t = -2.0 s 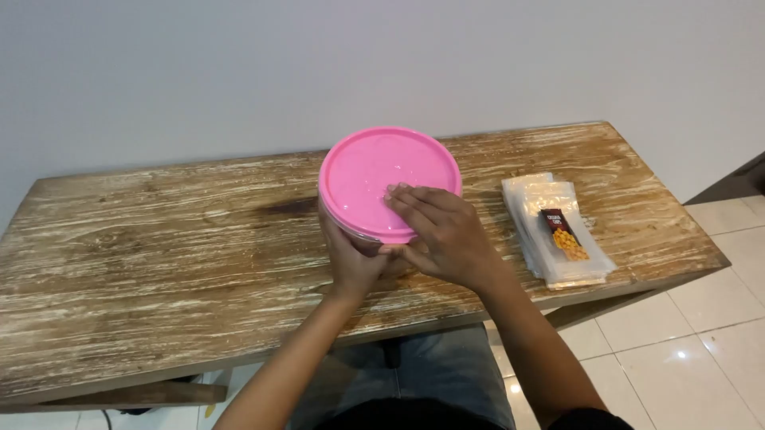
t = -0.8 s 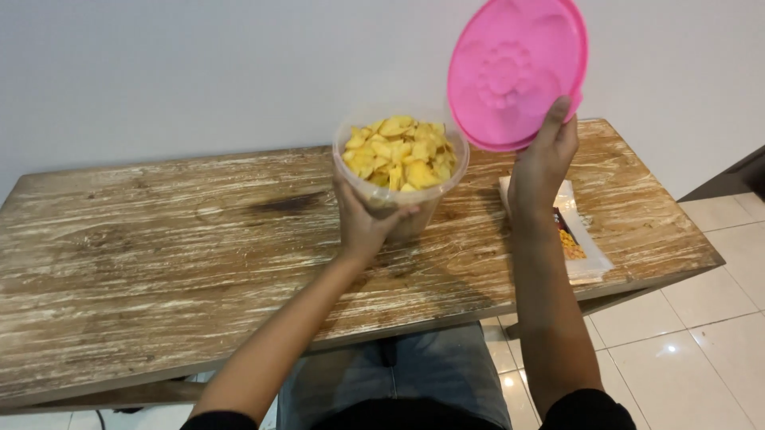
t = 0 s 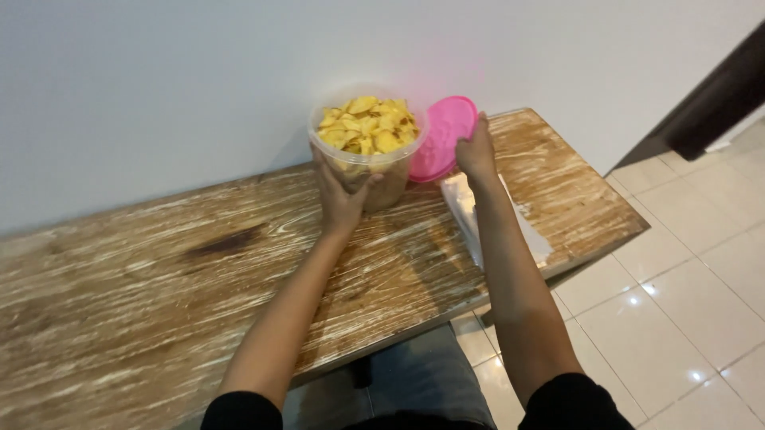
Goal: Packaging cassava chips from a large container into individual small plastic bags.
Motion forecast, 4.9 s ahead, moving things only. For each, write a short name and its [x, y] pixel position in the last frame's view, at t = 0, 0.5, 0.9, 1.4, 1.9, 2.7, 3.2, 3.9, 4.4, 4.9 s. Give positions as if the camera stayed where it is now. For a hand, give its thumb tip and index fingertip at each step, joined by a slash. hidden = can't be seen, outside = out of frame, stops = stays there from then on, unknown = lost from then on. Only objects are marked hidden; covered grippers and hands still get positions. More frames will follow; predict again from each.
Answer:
small clear labeled plastic bag: [502, 221] [502, 221] [502, 221] [493, 215] [470, 211] [280, 181] [288, 188] [292, 195] [307, 186] [299, 185]
left hand: [387, 174]/[314, 139] [382, 168]/[329, 137] [366, 174]/[321, 159] [470, 213]/[445, 204] [442, 190]/[437, 190] [293, 179]/[306, 195] [308, 192]/[318, 202] [312, 202]/[312, 211] [319, 196]/[319, 201] [311, 201]/[311, 207]
right hand: [461, 139]/[482, 114] [469, 142]/[491, 114] [481, 149]/[499, 113] [489, 237]/[509, 198] [488, 213]/[521, 165] [305, 202]/[308, 179] [315, 209]/[316, 189] [330, 190]/[330, 193] [319, 201]/[316, 198] [324, 196]/[316, 193]

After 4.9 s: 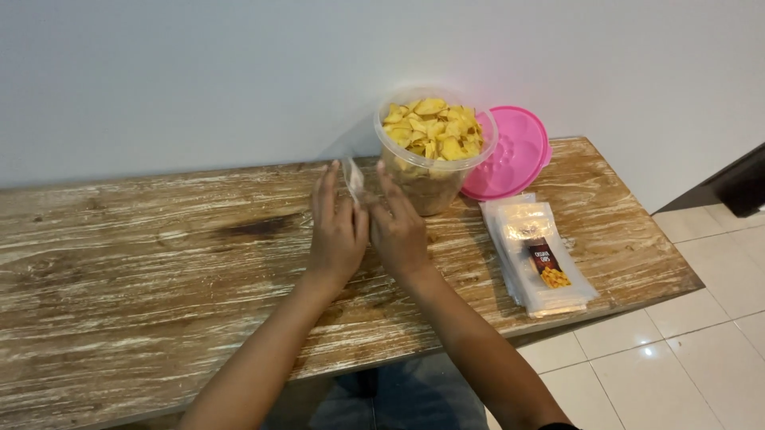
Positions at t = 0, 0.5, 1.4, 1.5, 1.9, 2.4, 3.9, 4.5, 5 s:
small clear labeled plastic bag: [350, 188] [349, 216] [343, 208] [344, 211] stops
pinch of yellow cassava chips: hidden hidden [468, 127] [465, 123] [365, 195] [355, 213] hidden hidden hidden
pinch of yellow cassava chips: hidden hidden hidden hidden hidden hidden [408, 124] [361, 203] [350, 217]
left hand: [356, 205]/[354, 210] [364, 211]/[376, 174] [382, 215]/[342, 195] [387, 215]/[348, 198] [379, 213]/[347, 203] [385, 220]/[350, 199] [387, 217]/[345, 191] [386, 213]/[342, 189] [377, 211]/[350, 194]
right hand: [369, 201]/[362, 196] [359, 223]/[360, 220] [457, 140]/[459, 129] [455, 128]/[457, 111] [360, 208]/[363, 185] [360, 208]/[358, 187] [422, 123]/[419, 113] [363, 203]/[370, 182] [374, 174]/[370, 160]

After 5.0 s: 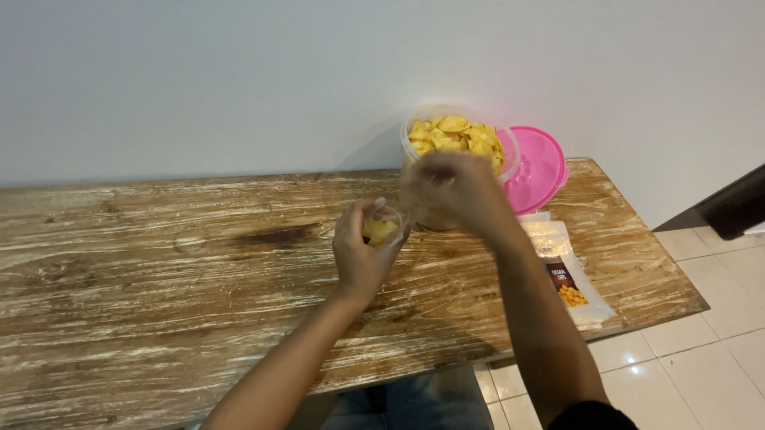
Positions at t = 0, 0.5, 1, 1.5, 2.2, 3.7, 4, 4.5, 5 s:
small clear labeled plastic bag: [379, 227] [380, 227] [381, 229] [379, 226] [379, 227] [351, 210] [365, 216] [372, 225] [370, 224]
pinch of yellow cassava chips: hidden hidden [427, 133] [465, 115] [401, 218] [352, 218] [364, 223] hidden hidden
single yellow cassava chip: hidden hidden hidden hidden hidden [397, 274] [401, 248] [375, 225] [373, 232]
left hand: [407, 225]/[382, 206] [413, 228]/[382, 200] [410, 228]/[382, 202] [410, 228]/[378, 201] [410, 230]/[383, 199] [399, 208]/[342, 190] [396, 216]/[360, 191] [395, 225]/[368, 192] [386, 228]/[366, 201]
right hand: [412, 188]/[408, 175] [420, 160]/[430, 136] [427, 144]/[430, 132] [467, 130]/[473, 115] [412, 227]/[417, 216] [403, 283]/[399, 261] [411, 254]/[403, 238] [385, 213]/[384, 209] [375, 227]/[376, 224]

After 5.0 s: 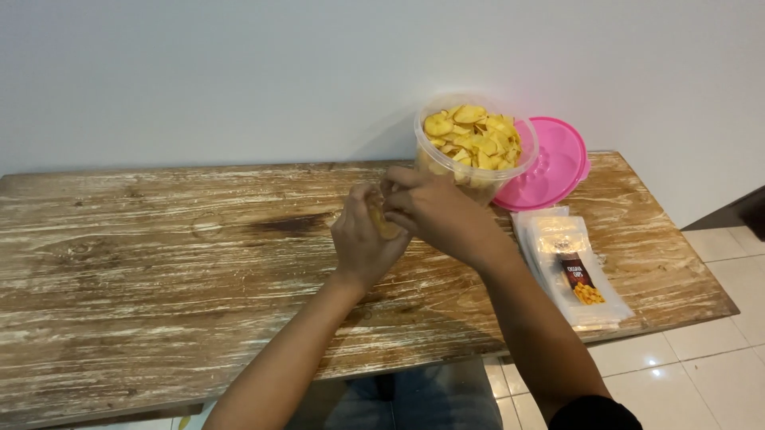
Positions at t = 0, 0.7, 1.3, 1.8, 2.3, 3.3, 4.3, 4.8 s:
small clear labeled plastic bag: [381, 214] [381, 221] [382, 223] [390, 223] [390, 235] [360, 226] [230, 179] [221, 190]
left hand: [398, 218]/[378, 190] [390, 192]/[377, 170] [385, 189]/[377, 181] [381, 187]/[378, 187] [393, 196]/[387, 192] [352, 171]/[358, 188] [240, 210]/[226, 196] [431, 213]/[428, 178]
right hand: [386, 217]/[387, 214] [397, 202]/[395, 197] [400, 198]/[399, 190] [407, 185]/[407, 189] [392, 194]/[394, 191] [380, 192]/[378, 188] [252, 179]/[264, 159] [450, 190]/[447, 175]

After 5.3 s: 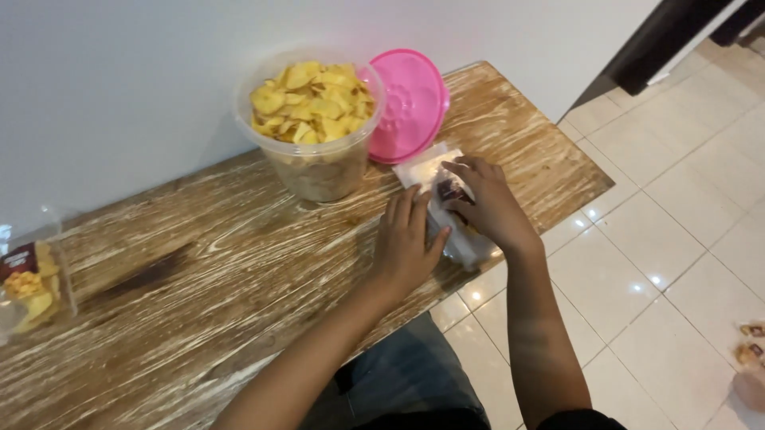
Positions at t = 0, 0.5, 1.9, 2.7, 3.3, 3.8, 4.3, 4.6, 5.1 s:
small clear labeled plastic bag: [455, 205] [458, 204] [274, 224] [234, 225] [260, 234] [255, 248] [260, 251] [245, 249] [243, 245]
pinch of yellow cassava chips: hidden hidden hidden hidden hidden hidden [329, 92] [330, 89] [259, 182]
left hand: [447, 228]/[431, 194] [452, 228]/[432, 206] [265, 237]/[265, 238] [262, 238]/[273, 251] [317, 252]/[279, 206] [277, 236]/[243, 236] [289, 243]/[245, 240] [268, 237]/[227, 239] [269, 237]/[220, 236]
right hand: [449, 207]/[444, 165] [453, 187]/[452, 174] [280, 242]/[275, 223] [289, 223]/[284, 227] [280, 254]/[281, 222] [329, 106]/[339, 78] [331, 120]/[326, 93] [322, 114]/[321, 80] [264, 204]/[281, 155]

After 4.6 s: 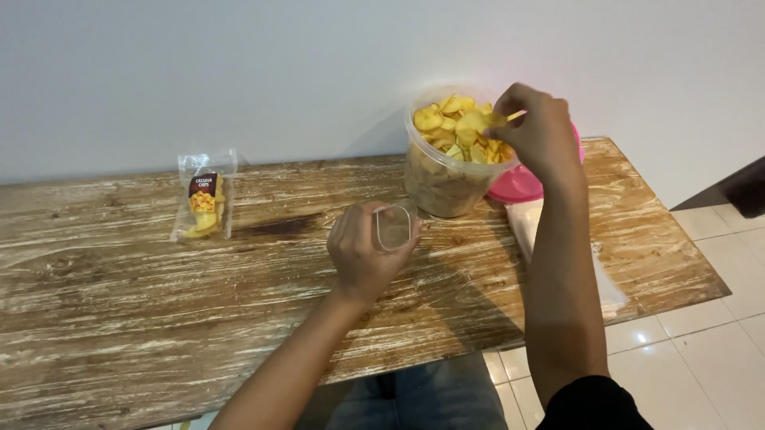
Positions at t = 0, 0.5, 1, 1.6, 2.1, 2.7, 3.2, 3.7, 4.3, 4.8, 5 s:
small clear labeled plastic bag: [387, 228] [388, 224] [383, 232] [381, 230] [384, 229] [387, 227] [400, 232] [403, 232] [395, 226] stops
pinch of yellow cassava chips: [498, 122] [445, 175] [399, 202] [397, 191] [400, 203] [382, 233] [393, 241] [396, 242] [388, 235] hidden hidden
pinch of yellow cassava chips: hidden hidden hidden hidden hidden hidden [457, 114] [470, 106] [478, 108] [401, 215] [398, 232]
left hand: [415, 224]/[388, 213] [421, 223]/[382, 209] [414, 220]/[381, 212] [419, 219]/[368, 174] [419, 224]/[368, 176] [414, 226]/[374, 184] [429, 235]/[396, 197] [431, 232]/[399, 200] [426, 227]/[386, 194] [414, 220]/[375, 188] [420, 224]/[383, 188]
right hand: [483, 140]/[494, 113] [444, 193]/[469, 160] [399, 217]/[420, 195] [407, 202]/[409, 178] [402, 211]/[408, 189] [470, 134]/[477, 120] [450, 123]/[446, 106] [466, 108]/[457, 105] [477, 103]/[481, 97] [398, 217]/[400, 193] [399, 216]/[395, 213]

